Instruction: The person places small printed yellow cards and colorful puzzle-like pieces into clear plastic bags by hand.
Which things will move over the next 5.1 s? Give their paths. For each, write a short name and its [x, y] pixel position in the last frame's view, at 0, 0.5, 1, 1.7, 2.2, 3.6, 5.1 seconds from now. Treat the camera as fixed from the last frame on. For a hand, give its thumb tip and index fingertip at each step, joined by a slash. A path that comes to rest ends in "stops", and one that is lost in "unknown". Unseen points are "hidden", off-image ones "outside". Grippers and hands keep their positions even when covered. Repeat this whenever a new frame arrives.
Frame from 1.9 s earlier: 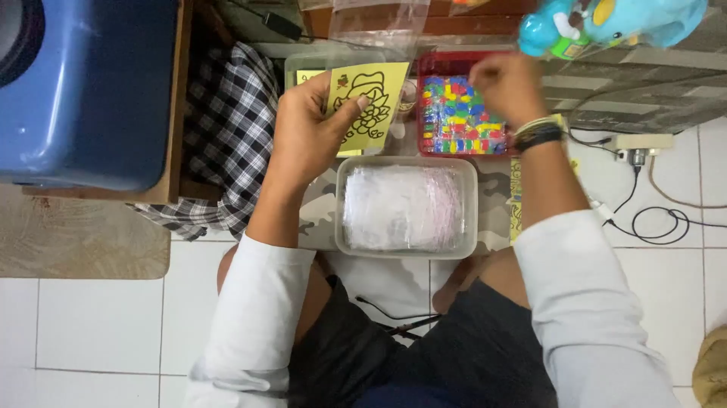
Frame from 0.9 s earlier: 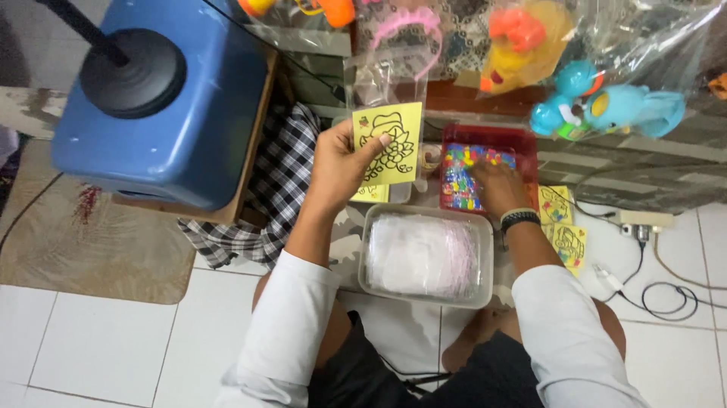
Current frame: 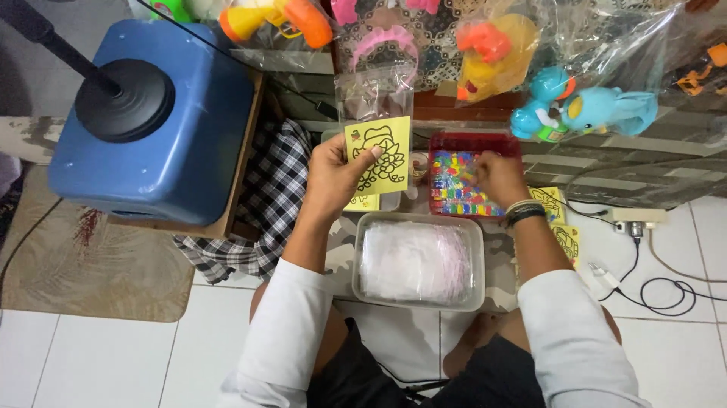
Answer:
yellow grape card in clear bag: [378, 155] [404, 164] [405, 171] [415, 180] [414, 182] [351, 138] [411, 175]
strip of colorful pieces: [469, 175] [491, 163] [440, 140] [435, 153] [431, 158] [356, 126] [422, 174]
left hand: [380, 151]/[374, 155] [397, 167]/[397, 158] [403, 173]/[406, 165] [413, 185]/[413, 180] [414, 181]/[415, 179] [349, 139]/[348, 129] [411, 173]/[413, 168]
right hand: [474, 174]/[473, 171] [478, 174]/[475, 172] [449, 135]/[446, 132] [439, 153]/[433, 139] [441, 145]/[426, 137] [420, 161]/[421, 158] [430, 130]/[433, 118]

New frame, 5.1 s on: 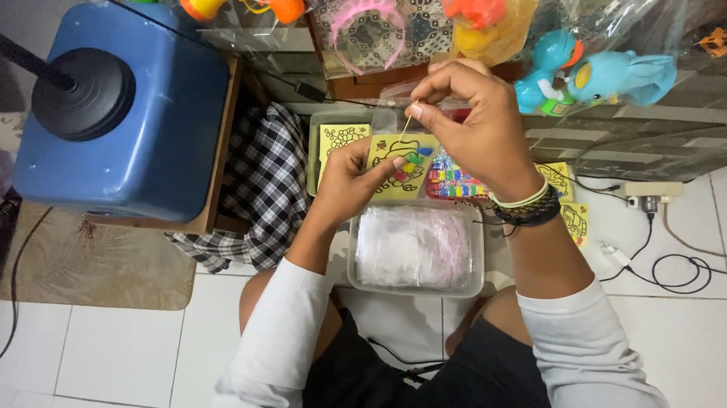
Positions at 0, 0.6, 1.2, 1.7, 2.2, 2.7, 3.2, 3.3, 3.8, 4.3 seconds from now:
yellow grape card in clear bag: [400, 165] [394, 168] [395, 167] [386, 169] [382, 159] [393, 156] [399, 154] [399, 157] [386, 152] [385, 153]
strip of colorful pieces: [412, 163] [407, 180] [409, 181] [400, 181] [397, 167] [409, 163] [412, 167] [411, 171] [399, 164] [398, 161]
left hand: [400, 163]/[402, 157] [393, 158]/[394, 159] [390, 158]/[391, 135] [376, 145]/[381, 140] [368, 132]/[374, 129] [363, 130]/[356, 104] [389, 153]/[389, 122] [386, 148]/[389, 124] [376, 139]/[373, 113] [376, 142]/[377, 124]
right hand: [416, 116]/[418, 103] [399, 139]/[400, 133] [414, 154]/[414, 148] [409, 137]/[412, 131] [410, 131]/[412, 129] [424, 112]/[417, 126] [442, 108]/[424, 120] [440, 108]/[424, 120] [416, 130]/[422, 105] [418, 132]/[421, 118]

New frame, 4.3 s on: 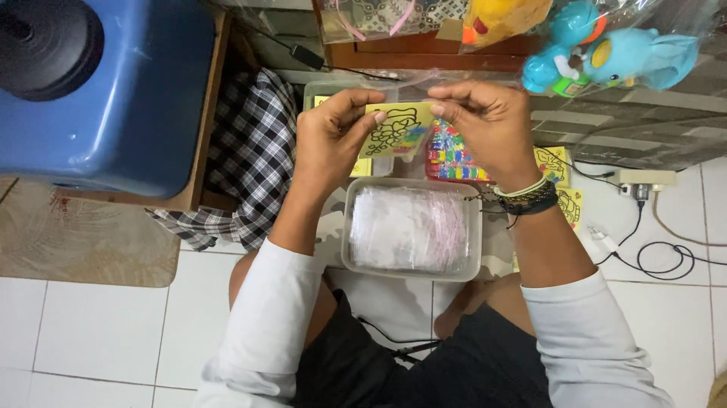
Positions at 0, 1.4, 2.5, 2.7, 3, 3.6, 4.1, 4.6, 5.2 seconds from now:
yellow grape card in clear bag: [396, 128] [415, 127] [658, 159] [606, 191] [556, 201] [554, 208] stops
strip of colorful pieces: [410, 137] [435, 141] [673, 166] [612, 205] [565, 211] stops
left hand: [386, 116]/[389, 95] [386, 115]/[382, 109] [392, 193]/[397, 178] [371, 225]/[375, 201] [372, 242]/[386, 213] [384, 225]/[386, 214] [374, 223]/[385, 212] [375, 224]/[381, 220] [393, 200]/[386, 161]
right hand: [431, 107]/[435, 92] [443, 117]/[443, 103] [679, 161]/[689, 166] [623, 196]/[629, 198] [572, 204]/[579, 201] [598, 176]/[602, 173] [450, 188]/[456, 164] [418, 232]/[423, 212] [437, 161]/[437, 153]

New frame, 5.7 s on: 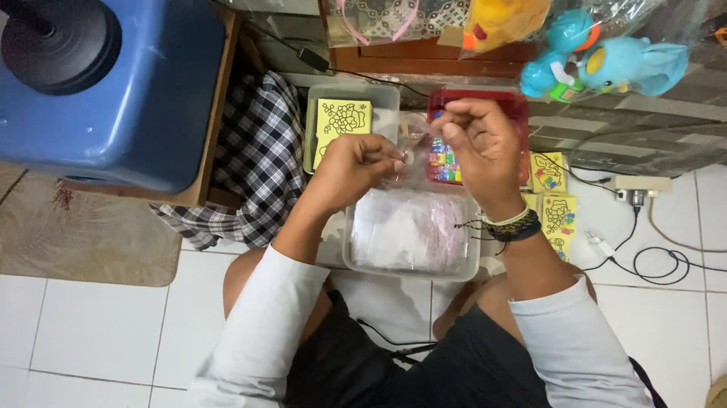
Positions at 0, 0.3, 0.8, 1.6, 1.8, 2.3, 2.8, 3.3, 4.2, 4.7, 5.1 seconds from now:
clear plastic bag: [418, 147] [410, 148] [405, 135] [313, 76] [308, 74] [335, 85] [411, 115] [417, 121] [413, 133] [421, 116] [400, 98]
yellow fish card: [320, 155] [320, 155] [320, 155] [343, 149] [349, 147] [426, 85] [497, 68] [479, 93] [407, 156] [415, 137] [396, 120]
left hand: [396, 169]/[402, 159] [396, 157]/[398, 146] [380, 139]/[384, 126] [302, 107]/[298, 92] [302, 105]/[295, 89] [333, 114]/[330, 101] [408, 141]/[411, 127] [417, 147]/[423, 135] [408, 140]/[413, 128] [408, 152]/[416, 130] [382, 134]/[389, 116]
right hand: [446, 126]/[450, 105] [422, 154]/[441, 117] [431, 130]/[436, 119] [346, 160]/[357, 137] [358, 152]/[365, 145] [455, 92]/[461, 80] [538, 57]/[560, 46] [512, 72]/[520, 56] [411, 140]/[415, 132] [446, 113]/[451, 111] [471, 90]/[471, 74]

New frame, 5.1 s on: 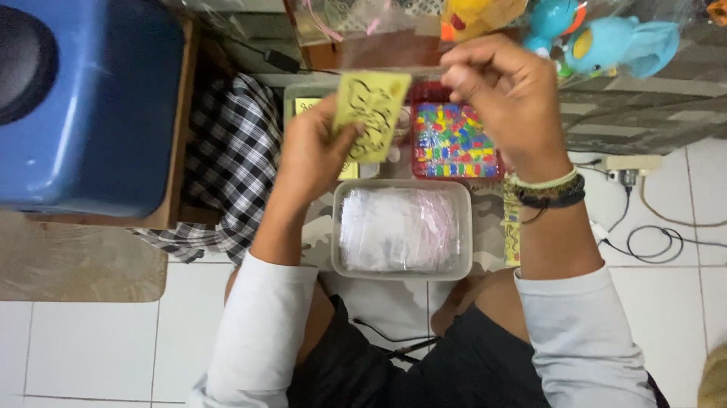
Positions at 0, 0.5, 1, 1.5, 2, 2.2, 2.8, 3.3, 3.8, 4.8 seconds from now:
clear plastic bag: [374, 91] [336, 83] [327, 69] [365, 84] [420, 102] [412, 104] [422, 115] [369, 64] [324, 57] [330, 53]
yellow fish card: [370, 116] [335, 105] [330, 98] [364, 104] [408, 119] [406, 118] [412, 131] [368, 85] [326, 79] [332, 76]
strip of colorful pieces: hidden hidden hidden [474, 87] [453, 103] [471, 58] [442, 97] [382, 95] [335, 87] [342, 87]
left hand: [357, 131]/[363, 111] [327, 118]/[327, 100] [332, 112]/[326, 93] [367, 116]/[361, 103] [402, 132]/[407, 115] [401, 130]/[403, 121] [405, 146]/[410, 128] [361, 103]/[358, 86] [317, 97]/[310, 71] [324, 94]/[318, 72]
right hand: [450, 78]/[449, 60] [451, 152]/[450, 125] [466, 140]/[469, 133] [489, 77]/[484, 74] [460, 101]/[456, 102] [479, 61]/[477, 56] [448, 96]/[443, 76] [497, 13]/[494, 8] [401, 121]/[405, 118] [399, 126]/[402, 117]

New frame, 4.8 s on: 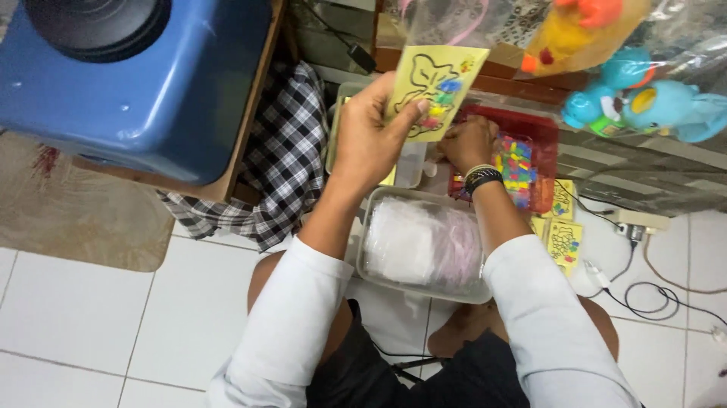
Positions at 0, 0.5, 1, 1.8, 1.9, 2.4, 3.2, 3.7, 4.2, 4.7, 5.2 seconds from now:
clear plastic bag: [438, 70] [434, 74] [442, 78] [501, 137] [503, 137] [504, 146] [505, 136] [493, 154] [493, 152] [503, 149] [495, 146]
yellow fish card: [434, 92] [430, 89] [435, 99] [491, 151] [493, 152] [496, 159] [496, 154] [489, 167] [486, 174] [494, 168] [490, 162]
strip of colorful pieces: [441, 104] [435, 102] [442, 113] [498, 160] [500, 164] [494, 176] [501, 171] [500, 178] [497, 187] [502, 185] [499, 177]
thin wooden toothpick: hidden hidden [505, 114] [568, 120] [559, 122] hidden hidden hidden hidden hidden hidden
left hand: [420, 107]/[420, 86] [421, 104]/[422, 85] [432, 113]/[431, 100] [480, 161]/[479, 152] [484, 162]/[481, 157] [486, 164]/[483, 159] [483, 158]/[484, 151] [488, 147]/[492, 136] [479, 130]/[487, 117] [489, 147]/[519, 99] [476, 143]/[496, 122]
right hand: [441, 147]/[445, 139] [443, 143]/[443, 138] [523, 103]/[515, 93] [568, 120]/[582, 95] [557, 122]/[579, 104] [534, 132]/[531, 124] [549, 126]/[547, 123] [515, 142]/[529, 104] [519, 136]/[513, 138] [542, 122]/[530, 127] [511, 146]/[527, 117]

